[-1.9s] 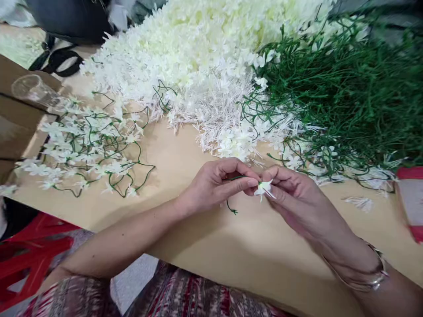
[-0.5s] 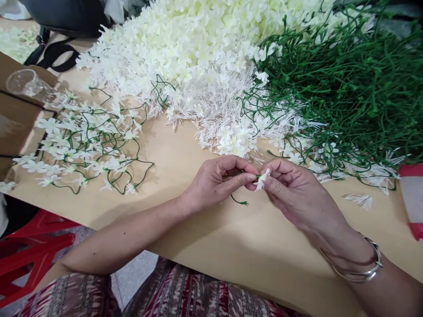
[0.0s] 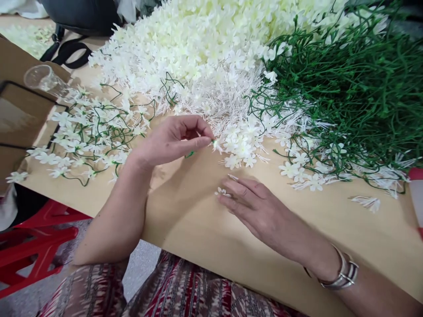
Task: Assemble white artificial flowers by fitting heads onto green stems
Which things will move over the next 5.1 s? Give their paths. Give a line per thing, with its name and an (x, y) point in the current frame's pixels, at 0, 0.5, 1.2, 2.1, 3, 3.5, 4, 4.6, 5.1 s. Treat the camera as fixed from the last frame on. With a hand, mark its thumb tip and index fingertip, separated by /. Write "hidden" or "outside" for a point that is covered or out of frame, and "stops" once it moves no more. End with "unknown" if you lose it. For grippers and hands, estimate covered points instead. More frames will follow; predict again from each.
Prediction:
green forked stem: (192, 151) hidden hidden (186, 169) (186, 169) (186, 169) (186, 169) (186, 169) (200, 163)
white flower head: (217, 145) hidden hidden hidden hidden hidden hidden hidden (209, 164)
white flower head: (222, 192) (247, 182) (260, 174) (264, 163) (266, 164) (270, 161) (275, 170) (272, 171) (268, 172)
left hand: (217, 146)/(211, 144) (245, 177)/(245, 175) (248, 148)/(243, 153) (260, 167)/(257, 169) (263, 165)/(260, 164) (268, 168)/(263, 165) (263, 171)/(275, 166) (202, 173)/(211, 178) (205, 184)/(204, 181)
right hand: (238, 209)/(217, 199) (250, 188)/(247, 192) (260, 176)/(261, 182) (263, 170)/(263, 179) (266, 169)/(268, 169) (271, 169)/(267, 174) (278, 169)/(276, 169) (271, 171)/(275, 171) (264, 175)/(270, 171)

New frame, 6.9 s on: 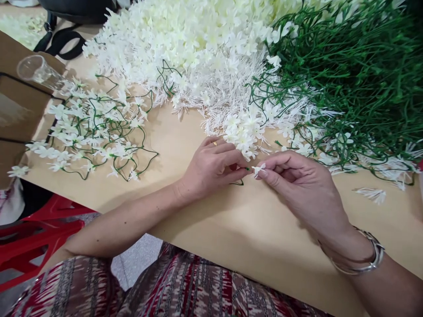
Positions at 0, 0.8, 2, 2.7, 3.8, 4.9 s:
green forked stem: (239, 180) (238, 179) (237, 183) (256, 174) (244, 181) hidden
white flower head: hidden hidden hidden (269, 191) (243, 198) hidden
left hand: (251, 168)/(239, 170) (247, 163)/(235, 169) (250, 175)/(241, 177) (255, 173)/(250, 168) (253, 177)/(248, 177) (204, 119)/(212, 123)
right hand: (254, 171)/(258, 170) (251, 175)/(257, 178) (252, 173)/(255, 179) (255, 168)/(262, 167) (249, 173)/(253, 177) (249, 173)/(245, 173)

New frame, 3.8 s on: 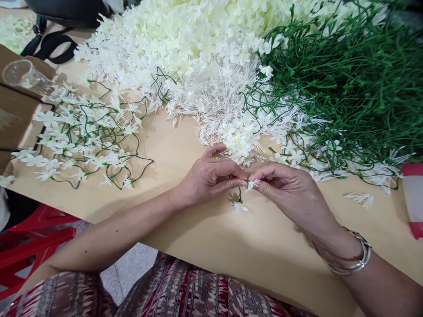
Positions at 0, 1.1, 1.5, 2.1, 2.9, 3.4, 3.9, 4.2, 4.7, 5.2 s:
green forked stem: hidden hidden hidden hidden (228, 147) (228, 160) (205, 159) (230, 178) (235, 177) (224, 168)
green forked stem: hidden hidden hidden hidden (220, 167) (220, 163) (208, 176) (214, 188) stops
white flower head: hidden hidden hidden hidden hidden hidden hidden (270, 153) (277, 159) (277, 161)
left hand: (248, 185)/(244, 185) (200, 129)/(207, 132) (241, 180)/(245, 164) (267, 109)/(261, 100) (246, 148)/(244, 149) (242, 173)/(237, 166) (226, 157)/(244, 146) (243, 164)/(250, 164) (235, 169)/(242, 169) (237, 168)/(231, 164)
right hand: (245, 182)/(249, 185) (245, 181)/(241, 181) (248, 178)/(242, 180) (270, 156)/(266, 152) (262, 160)/(260, 163) (258, 169)/(252, 170) (266, 156)/(257, 148) (274, 156)/(268, 155) (273, 159)/(285, 152) (270, 162)/(276, 157)

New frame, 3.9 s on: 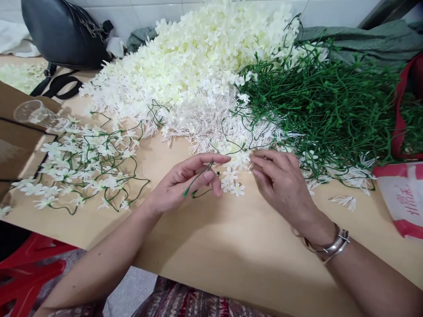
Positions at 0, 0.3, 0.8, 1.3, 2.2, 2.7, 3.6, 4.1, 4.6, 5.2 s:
green forked stem: (198, 177) (223, 193) (227, 192) (216, 184) (196, 169) (196, 169) (196, 169) (210, 171) (224, 174) (226, 181)
green forked stem: (202, 193) (209, 204) stops
white flower head: hidden (258, 167) (262, 172) (263, 174) (247, 183) (248, 186) (256, 181) (256, 177) (250, 191) (243, 200)
left hand: (216, 175)/(231, 164) (231, 180)/(239, 179) (225, 185)/(232, 184) (230, 183)/(224, 179) (253, 186)/(237, 191) (249, 192)/(246, 195) (219, 189)/(221, 185) (222, 190)/(219, 190) (225, 168)/(222, 159) (239, 187)/(241, 186)
right hand: (255, 170)/(246, 163) (261, 169)/(256, 169) (260, 172)/(269, 166) (258, 176)/(261, 170) (252, 188)/(255, 189) (251, 187)/(249, 177) (258, 181)/(256, 180) (258, 178)/(257, 177) (248, 190)/(248, 190) (242, 196)/(243, 197)

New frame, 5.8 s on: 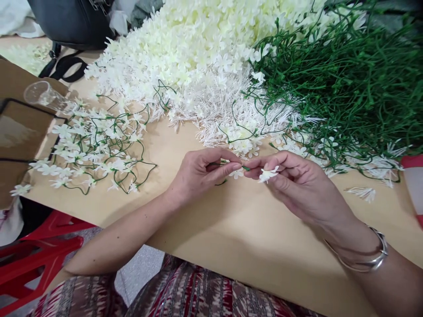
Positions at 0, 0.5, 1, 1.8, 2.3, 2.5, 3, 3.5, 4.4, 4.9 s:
green forked stem: (239, 166) (241, 163) (248, 175) (250, 180) (250, 181) (250, 182) (208, 184) (186, 160) (185, 150) (185, 150)
white flower head: (268, 175) (266, 173) (258, 179) (257, 181) (258, 183) (256, 183) (244, 158) hidden hidden hidden
white flower head: hidden hidden hidden hidden hidden hidden hidden (265, 158) (257, 164) (252, 166)
left hand: (253, 168)/(241, 170) (256, 161)/(237, 167) (262, 173)/(247, 175) (261, 181)/(250, 183) (260, 180)/(251, 185) (261, 182)/(251, 187) (247, 158)/(233, 161) (199, 137)/(198, 139) (237, 173)/(239, 168) (247, 169)/(248, 165)
right hand: (262, 173)/(264, 174) (262, 172)/(261, 173) (254, 179)/(255, 180) (255, 182)/(256, 182) (254, 183)/(256, 185) (255, 182)/(255, 184) (274, 156)/(277, 154) (264, 160)/(257, 157) (259, 166)/(253, 165) (258, 170)/(257, 170)

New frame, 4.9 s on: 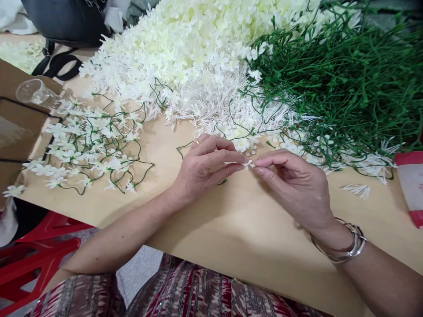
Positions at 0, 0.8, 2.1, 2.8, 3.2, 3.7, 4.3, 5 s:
green forked stem: (181, 149) (181, 149) (181, 149) (209, 145) (227, 169) (231, 180) (236, 178) (235, 183)
white flower head: hidden hidden hidden (218, 123) (241, 157) (243, 201) (241, 198) (243, 195)
white flower head: (249, 165) (253, 172) (261, 164) (255, 179) (267, 178) (269, 177) (256, 177) (252, 176)
left hand: (244, 168)/(245, 163) (250, 175)/(253, 169) (207, 174)/(203, 163) (220, 142)/(205, 145) (225, 159)/(221, 174) (245, 169)/(241, 169) (251, 174)/(239, 174) (255, 174)/(243, 175)
right hand: (255, 169)/(254, 168) (250, 173)/(262, 164) (260, 164)/(264, 164) (254, 173)/(253, 176) (261, 175)/(260, 176) (263, 172)/(264, 177) (251, 173)/(254, 176) (248, 173)/(250, 176)

